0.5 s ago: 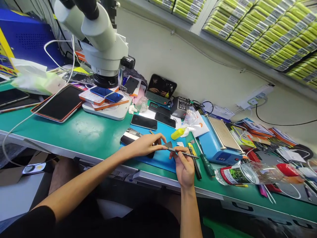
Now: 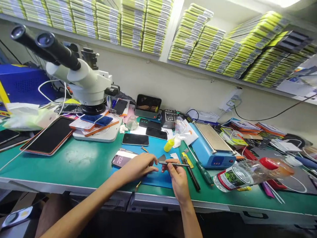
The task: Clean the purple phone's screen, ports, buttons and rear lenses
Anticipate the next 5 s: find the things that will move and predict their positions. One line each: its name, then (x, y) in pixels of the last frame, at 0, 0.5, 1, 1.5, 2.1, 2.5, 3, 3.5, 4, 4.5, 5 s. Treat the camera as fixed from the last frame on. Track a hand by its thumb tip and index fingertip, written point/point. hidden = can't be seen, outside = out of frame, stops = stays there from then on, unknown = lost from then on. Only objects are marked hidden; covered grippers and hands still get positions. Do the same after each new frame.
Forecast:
grey brush handle: (174, 164) (173, 161) (174, 162) (176, 163) (181, 173) (174, 175) (170, 178) (159, 183) (152, 181) (153, 177) (155, 178)
gold brush head with dark bristles: (137, 187) (131, 176) (144, 165) (154, 157) stops
gold brush head with pale bristles: (144, 149) (144, 149) (144, 149) (148, 153) (153, 161) (151, 167) (147, 169) (145, 159) (139, 154) (142, 154) (143, 154)
left hand: (157, 167)/(155, 162) (140, 162)/(135, 159) (146, 162)/(143, 160) (148, 151)/(148, 145) (159, 164)/(157, 162) (157, 167)/(153, 165) (152, 170)/(149, 167) (150, 162)/(152, 162) (143, 154)/(143, 155) (146, 154)/(146, 154) (147, 156)/(148, 156)
right hand: (169, 162)/(165, 160) (167, 159)/(164, 158) (168, 159)/(165, 158) (172, 159)/(167, 158) (177, 171)/(169, 167) (170, 174)/(165, 170) (164, 175)/(159, 172) (157, 179)/(152, 170) (154, 183)/(149, 174) (153, 179)/(149, 177) (153, 179)/(151, 177)

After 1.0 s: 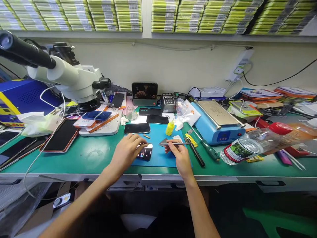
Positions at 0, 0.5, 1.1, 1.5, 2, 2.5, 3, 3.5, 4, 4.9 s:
grey brush handle: (175, 143) (178, 144) (181, 152) (174, 155) (170, 158) (161, 163) (154, 162) (155, 160) (157, 160) (159, 171)
gold brush head with dark bristles: (147, 151) (157, 142) stops
gold brush head with pale bristles: (147, 136) (149, 139) (152, 145) (150, 151) (146, 153) (145, 144) (139, 140) (142, 140) (143, 140) (149, 150)
left hand: (147, 147)/(145, 146) (150, 137)/(150, 132) (157, 146)/(156, 145) (156, 150)/(154, 149) (152, 153)/(150, 151) (150, 147)/(153, 146) (142, 140)/(143, 141) (146, 140)/(146, 140) (147, 142)/(148, 142) (149, 153)/(156, 155)
right hand: (169, 142)/(167, 142) (173, 141)/(169, 141) (176, 151)/(170, 149) (169, 154)/(165, 151) (163, 156)/(160, 154) (156, 160)/(153, 153) (154, 164)/(152, 157) (154, 161)/(152, 160) (154, 161)/(154, 160) (161, 165)/(155, 176)

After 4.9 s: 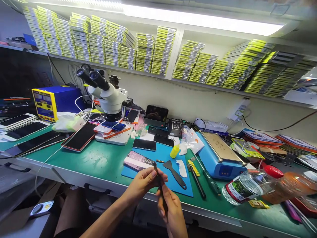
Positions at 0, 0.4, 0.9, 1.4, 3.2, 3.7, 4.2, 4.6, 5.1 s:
grey brush handle: (161, 190) (157, 221) outside outside hidden hidden (173, 166) (158, 154) (154, 155)
gold brush head with pale bristles: (155, 167) (154, 195) outside outside hidden hidden (158, 162) (143, 154) (141, 155)
left hand: (157, 169)/(160, 173) (155, 200)/(158, 206) outside outside unknown
right hand: (164, 183)/(155, 196) (162, 227)/(151, 237) outside outside unknown

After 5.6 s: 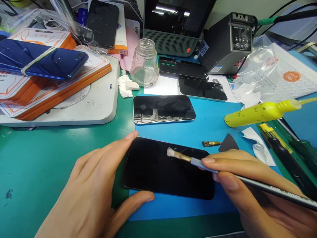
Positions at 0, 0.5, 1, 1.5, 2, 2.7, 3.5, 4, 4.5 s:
purple phone: (168, 168) (168, 169) (168, 168) (166, 179) (266, 232) (159, 175) (255, 218) (225, 200) (225, 195)
grey brush handle: (254, 184) (250, 183) (259, 190) outside hidden outside hidden hidden hidden
gold brush head with pale bristles: (178, 155) (181, 155) (181, 160) (246, 148) outside (301, 203) hidden hidden hidden
left hand: (146, 188)/(133, 135) (141, 187)/(130, 137) (145, 190)/(131, 136) (148, 209)/(126, 157) unknown
right hand: (214, 167)/(205, 168) (219, 168)/(207, 168) (227, 171)/(218, 173) (310, 175)/(284, 158) unknown

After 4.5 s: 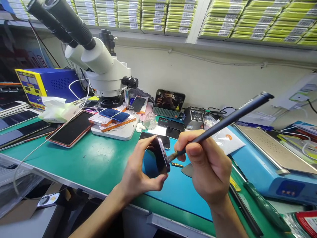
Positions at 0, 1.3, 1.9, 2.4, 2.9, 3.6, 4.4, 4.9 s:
grey brush handle: (226, 122) (235, 124) (236, 131) (226, 133) (222, 138) (223, 142) (225, 142) (226, 148)
right hand: (188, 141)/(177, 149) (189, 145)/(178, 149) (193, 148)/(179, 150) (193, 147)/(178, 149) (193, 148)/(180, 148) (190, 149)/(178, 148) (191, 150)/(179, 150) (194, 153)/(182, 151)

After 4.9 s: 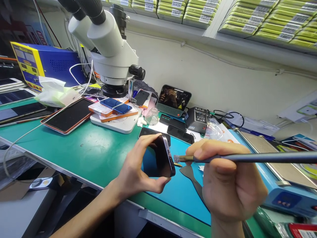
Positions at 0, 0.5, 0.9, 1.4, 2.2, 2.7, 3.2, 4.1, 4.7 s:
purple phone: (159, 157) (159, 158) (159, 157) (160, 159) (158, 159) (159, 160) (157, 167) (166, 168) (179, 175)
grey brush handle: (255, 158) (255, 153) (253, 153) (253, 151) (248, 156) (248, 158) (250, 154) (229, 151) (216, 149)
gold brush head with pale bristles: (183, 159) (181, 158) (179, 157) (180, 159) (179, 161) (180, 161) (202, 157) (199, 158) (197, 158)
left hand: (167, 174)/(161, 135) (168, 174)/(161, 135) (168, 174)/(161, 135) (167, 175)/(162, 136) (165, 175)/(161, 136) (166, 176)/(161, 136) (166, 187)/(161, 140) (179, 189)/(167, 139) (195, 204)/(175, 144)
right hand: (210, 158)/(196, 154) (205, 158)/(191, 154) (204, 157)/(191, 154) (204, 157)/(190, 154) (204, 160)/(192, 157) (206, 162)/(194, 158) (252, 147)/(224, 151) unknown

